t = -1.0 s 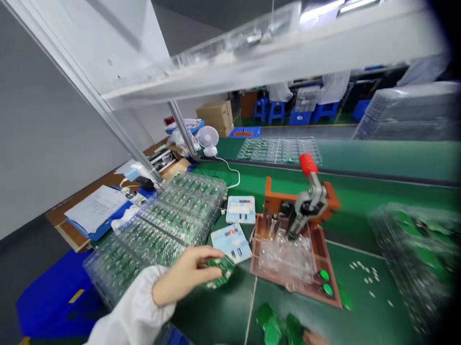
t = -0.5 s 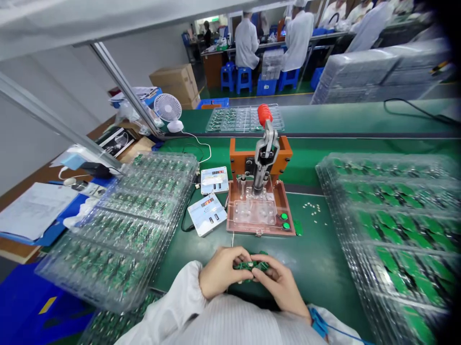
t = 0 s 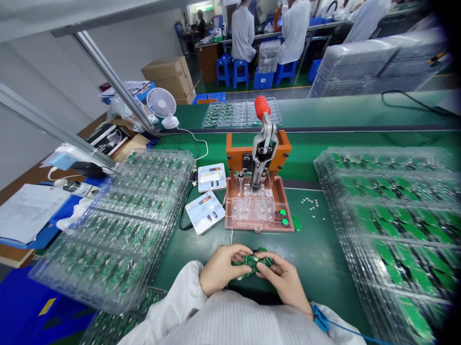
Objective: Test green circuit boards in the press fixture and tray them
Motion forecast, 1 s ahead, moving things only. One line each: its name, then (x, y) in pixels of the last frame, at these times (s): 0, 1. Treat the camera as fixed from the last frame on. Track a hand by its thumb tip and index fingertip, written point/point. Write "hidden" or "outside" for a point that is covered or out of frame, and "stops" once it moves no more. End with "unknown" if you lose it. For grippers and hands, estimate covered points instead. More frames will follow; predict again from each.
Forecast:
left hand: (250, 272)/(254, 256) (223, 260)/(227, 256)
right hand: (258, 264)/(255, 258) (277, 284)/(272, 267)

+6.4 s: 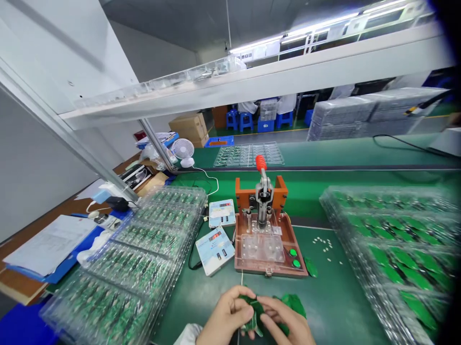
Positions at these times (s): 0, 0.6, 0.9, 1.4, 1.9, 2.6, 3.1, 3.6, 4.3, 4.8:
green circuit board: (254, 314) (276, 249) (271, 246) (270, 247) stops
green circuit board: hidden (243, 301) (235, 306) (249, 249) stops
red-handled press lever: (261, 163) (261, 163) (261, 163) (261, 163) (261, 163) (261, 163) (261, 160) (265, 163) (268, 175) (263, 163)
left hand: (254, 305)/(255, 300) (242, 298)/(254, 305) (235, 294)/(243, 304) (249, 242)/(251, 239) (252, 242)/(254, 237) (234, 268)/(241, 261) (238, 277)/(243, 267) (252, 271)/(252, 253) (242, 273)/(249, 260) (253, 262)/(255, 249)
right hand: (262, 319)/(255, 304) (280, 247)/(275, 241) (274, 243)/(268, 237) (272, 243)/(269, 232) (272, 243)/(269, 234) (295, 224)/(292, 212) (249, 140)/(248, 152) (253, 144)/(247, 143) (263, 158)/(250, 152) (255, 143)/(246, 150)

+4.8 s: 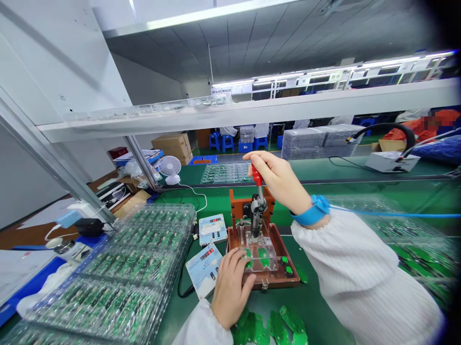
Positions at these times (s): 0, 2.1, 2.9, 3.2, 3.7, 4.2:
red-handled press lever: (256, 173) (260, 234) stops
right hand: (252, 156)/(243, 163) (261, 250)/(256, 241) (259, 249)/(255, 241) (259, 249)/(256, 240) stops

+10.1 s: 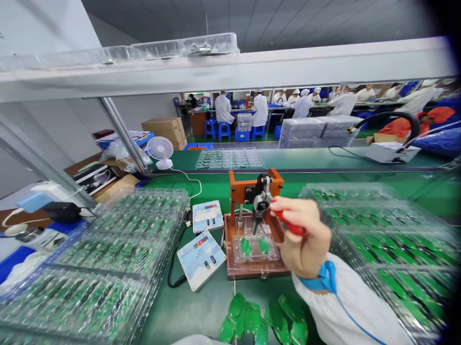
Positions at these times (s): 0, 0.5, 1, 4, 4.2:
red-handled press lever: (290, 221) (258, 153) stops
right hand: (289, 228)/(275, 211) (252, 140)/(249, 153) (289, 195)/(284, 192) (422, 298)/(441, 332) (357, 339)/(337, 335)

